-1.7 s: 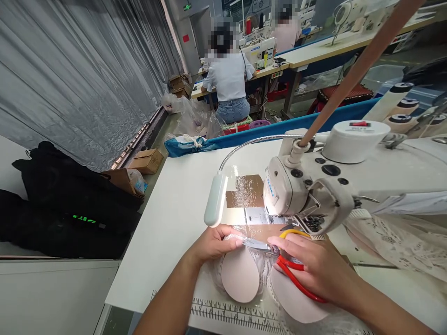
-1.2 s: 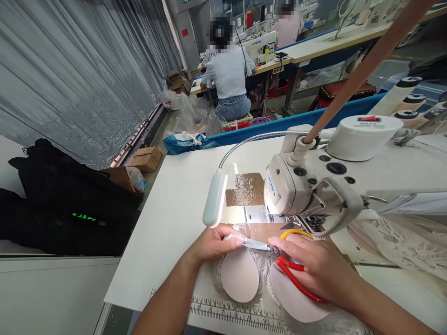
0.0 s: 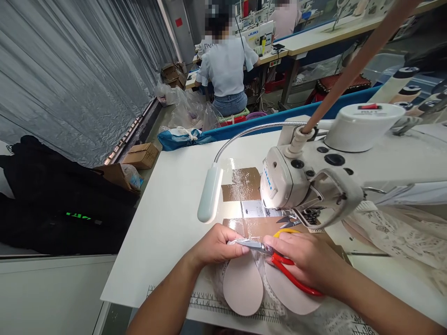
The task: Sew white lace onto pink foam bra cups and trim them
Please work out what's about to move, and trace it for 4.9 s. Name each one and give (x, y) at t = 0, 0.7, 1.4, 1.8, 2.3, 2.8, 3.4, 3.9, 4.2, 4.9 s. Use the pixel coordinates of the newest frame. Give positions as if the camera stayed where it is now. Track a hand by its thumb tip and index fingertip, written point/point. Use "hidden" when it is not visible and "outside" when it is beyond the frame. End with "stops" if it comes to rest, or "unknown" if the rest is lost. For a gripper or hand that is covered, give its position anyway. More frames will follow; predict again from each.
red and yellow scissors: (278, 254) (287, 248) (283, 260) (282, 261) (279, 264) (280, 251) (354, 261) (379, 275) (384, 277) (403, 272)
joined pair of lace foam cups: (265, 285) (267, 275) (268, 282) (268, 284) (266, 292) (271, 297) (306, 330) (257, 288) (191, 212) (190, 207)
pink cups with lace and mesh: (397, 236) (397, 236) (397, 236) (397, 236) (397, 236) (397, 236) (397, 236) (397, 236) (397, 236) (387, 226)
left hand: (249, 251)/(247, 256) (244, 240)/(248, 240) (249, 249)/(251, 255) (250, 257)/(245, 264) (251, 265)/(246, 266) (252, 262)/(242, 263) (286, 296)/(285, 303) (233, 266)/(238, 267) (184, 212)/(188, 207) (194, 210)/(200, 199)
right hand: (272, 251)/(268, 245) (280, 260)/(276, 241) (276, 265)/(285, 260) (276, 266)/(282, 259) (272, 274)/(278, 264) (274, 252)/(271, 240) (358, 268)/(344, 239) (390, 285)/(368, 248) (392, 286)/(374, 246) (411, 272)/(390, 243)

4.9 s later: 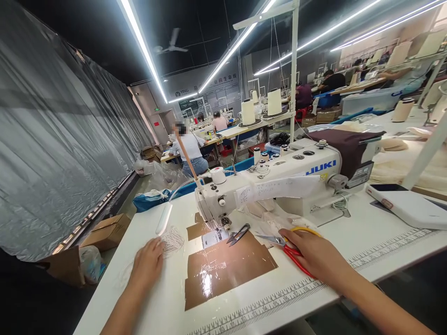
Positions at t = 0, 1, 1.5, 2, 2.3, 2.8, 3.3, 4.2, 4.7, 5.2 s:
red and yellow scissors: (290, 247) (296, 277) (293, 285) (265, 326) (279, 329) (300, 281) (284, 280) (254, 252) (246, 304) outside
black thread snips: (238, 234) (244, 231) (231, 255) (219, 264) stops
pink cups with lace and mesh: (276, 221) (280, 253) (275, 256) (252, 274) (256, 272) (265, 275) outside (155, 304) outside outside
left hand: (163, 253)/(169, 244) (257, 258)/(254, 241) (230, 281)/(230, 264) (229, 279)/(231, 282) (255, 307)/(250, 313) (270, 296)/(273, 290) (159, 331)/(176, 309) (132, 276)/(138, 283) outside outside
right hand: (291, 244)/(280, 231) (300, 276)/(281, 254) (292, 282)/(279, 259) (269, 323)/(247, 292) (277, 328)/(259, 297) (295, 291)/(283, 258) (273, 284)/(263, 257) (254, 248)/(244, 238) unknown

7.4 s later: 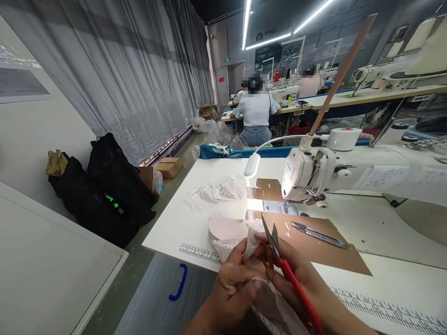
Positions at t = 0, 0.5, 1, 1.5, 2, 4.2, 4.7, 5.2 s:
red and yellow scissors: (283, 265) (294, 267) (296, 277) (298, 288) (303, 276) (322, 301) (303, 314) (280, 329)
pink cups with lace and mesh: (257, 274) (248, 254) (255, 295) (254, 297) (252, 301) (366, 231) stops
single lace-covered pink cup: (226, 231) (226, 231) (226, 231) (226, 231) (226, 231) (230, 230) (232, 245) (232, 254)
single lace-covered pink cup: hidden hidden hidden hidden hidden (236, 256) (244, 307) (225, 328)
left hand: (264, 284)/(280, 287) (229, 228)/(238, 228) (260, 267)/(274, 267) (260, 267)/(275, 269) (250, 272)/(254, 251) (223, 265)/(231, 261) (236, 278)/(237, 286) (229, 287)/(233, 301)
right hand: (264, 269)/(253, 239) (282, 277)/(270, 242) unknown

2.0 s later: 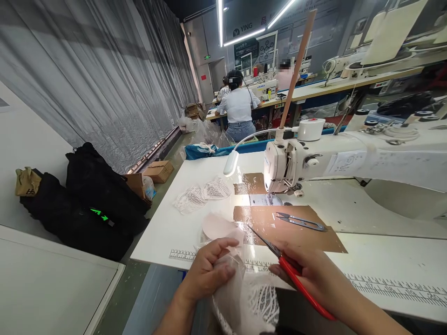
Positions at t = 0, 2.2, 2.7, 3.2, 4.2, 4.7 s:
red and yellow scissors: (286, 265) (305, 286) (288, 302) (268, 321) (252, 324) (249, 322)
pink cups with lace and mesh: (246, 296) (342, 212) stops
single lace-covered pink cup: (219, 228) (220, 229) (222, 244) (223, 253) (228, 264) (226, 265)
single lace-covered pink cup: hidden (225, 256) (233, 306) (215, 331) outside outside
left hand: (235, 271)/(239, 249) (212, 266)/(220, 261) (223, 278)/(226, 286) (217, 288)/(223, 301) (211, 304)/(215, 319) (214, 308)/(220, 321)
right hand: (269, 266)/(279, 270) (294, 285)/(282, 256) unknown

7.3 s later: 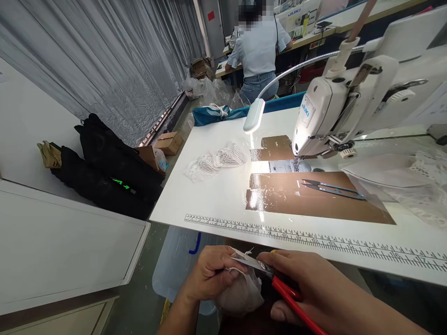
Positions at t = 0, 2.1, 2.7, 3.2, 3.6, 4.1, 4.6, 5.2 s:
black thread snips: (334, 190) (334, 190) (368, 186) (402, 183) (399, 192) (396, 206) stops
joined pair of lace foam cups: (217, 161) (217, 161) (221, 156) (217, 148) (211, 149) stops
single lace-covered pink cup: hidden (240, 198) (217, 181) (217, 181) (215, 181) (207, 189) (211, 194) (211, 194)
single lace-covered pink cup: (239, 290) hidden hidden hidden hidden hidden hidden (246, 194)
left hand: (239, 273)/(252, 273) (215, 209)/(212, 194) (228, 174)/(224, 161) (217, 155)/(216, 146) (206, 195)/(203, 182) (232, 208)/(235, 200) (212, 183)/(213, 182) (212, 180)/(211, 182)

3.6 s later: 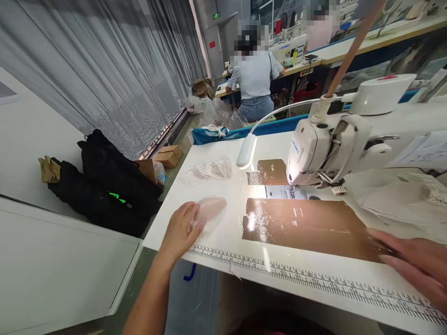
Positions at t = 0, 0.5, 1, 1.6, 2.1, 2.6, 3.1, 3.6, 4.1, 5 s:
black thread snips: (397, 230) (394, 248) stops
single lace-covered pink cup: (208, 216) (201, 217) (206, 223) (206, 222) (213, 226) stops
single lace-covered pink cup: hidden hidden hidden (241, 226) (271, 253) (372, 274) (324, 268) outside (319, 306) (304, 271)
left hand: (201, 222)/(199, 206) (227, 240)/(230, 230) (207, 210)/(208, 208) (207, 207)/(207, 207) (274, 264)/(274, 252) (241, 218)/(238, 218) (274, 257)/(275, 271) (304, 329)/(300, 241) (280, 270)/(293, 271) (297, 280)/(302, 249)

